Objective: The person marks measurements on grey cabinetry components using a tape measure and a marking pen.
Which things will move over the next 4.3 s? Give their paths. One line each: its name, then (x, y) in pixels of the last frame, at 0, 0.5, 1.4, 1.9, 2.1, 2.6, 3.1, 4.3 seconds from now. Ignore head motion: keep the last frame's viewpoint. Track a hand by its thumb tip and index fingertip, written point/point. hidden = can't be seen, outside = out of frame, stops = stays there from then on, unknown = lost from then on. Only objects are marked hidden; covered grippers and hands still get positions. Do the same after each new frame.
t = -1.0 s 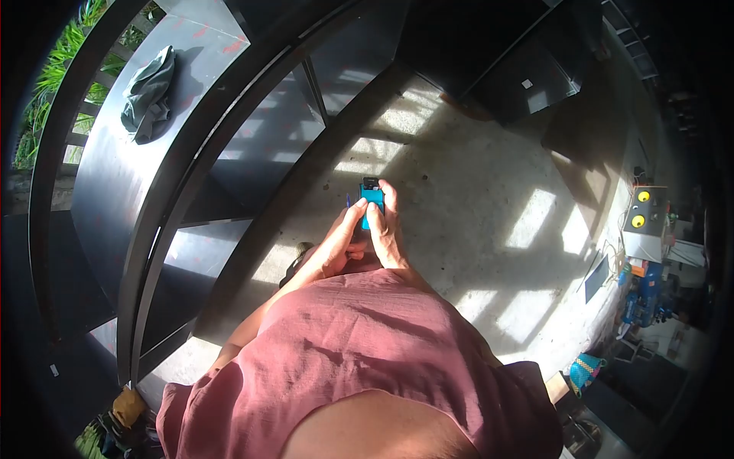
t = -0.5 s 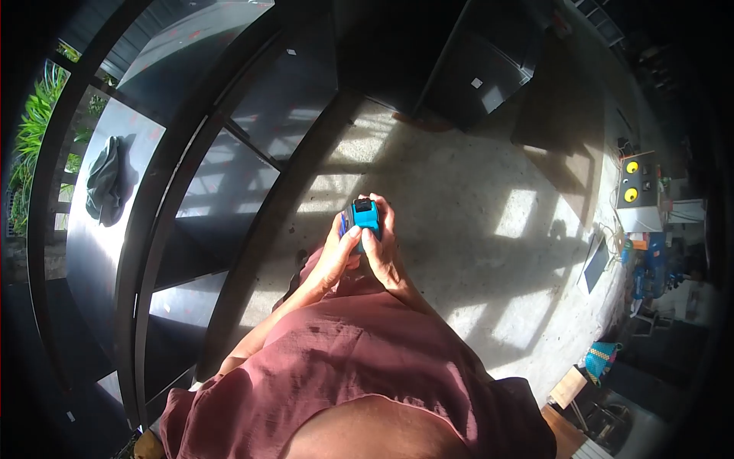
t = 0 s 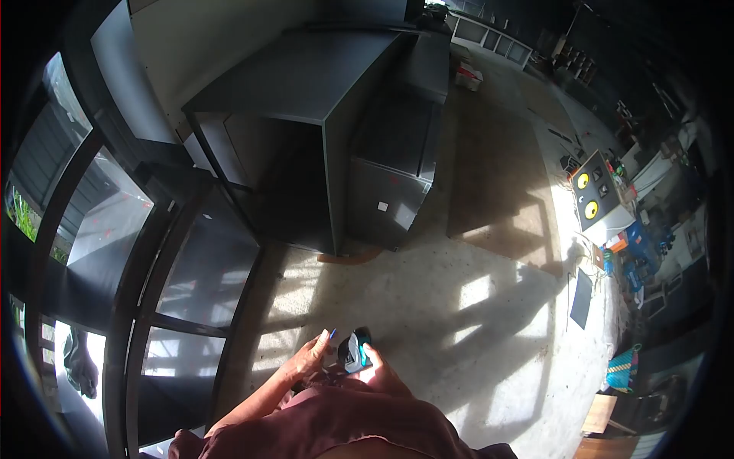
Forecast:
blue and black tape measure: (357, 351) (505, 222) (506, 97) (507, 84) (502, 69) (503, 63) (512, 60) (511, 46)
blue marking pen: (333, 335) hidden hidden hidden hidden hidden hidden (487, 53)
left hand: (329, 333)/(332, 338) (393, 222)/(391, 233) (475, 86)/(473, 94) (465, 95)/(461, 98) (460, 101)/(456, 102) (461, 65)/(458, 68) (472, 68)/(471, 70) (486, 52)/(486, 53)
right hand: (367, 344)/(340, 350) (522, 221)/(504, 214) (509, 95)/(503, 95) (510, 83)/(505, 83) (505, 69)/(500, 68) (506, 63)/(501, 62) (514, 59)/(511, 59) (513, 46)/(511, 46)

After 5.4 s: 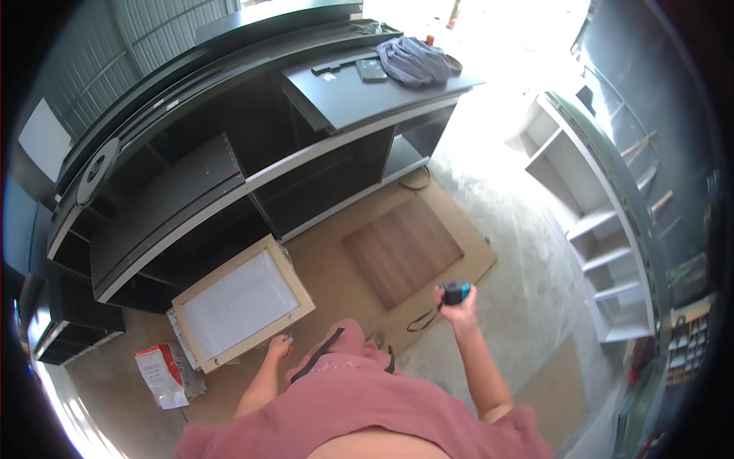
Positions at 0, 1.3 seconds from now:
blue marking pen: (289, 341) (354, 267)
left hand: (291, 338)/(292, 344) (347, 267)/(343, 269)
right hand: (469, 281)/(451, 282) (306, 208)/(298, 207)

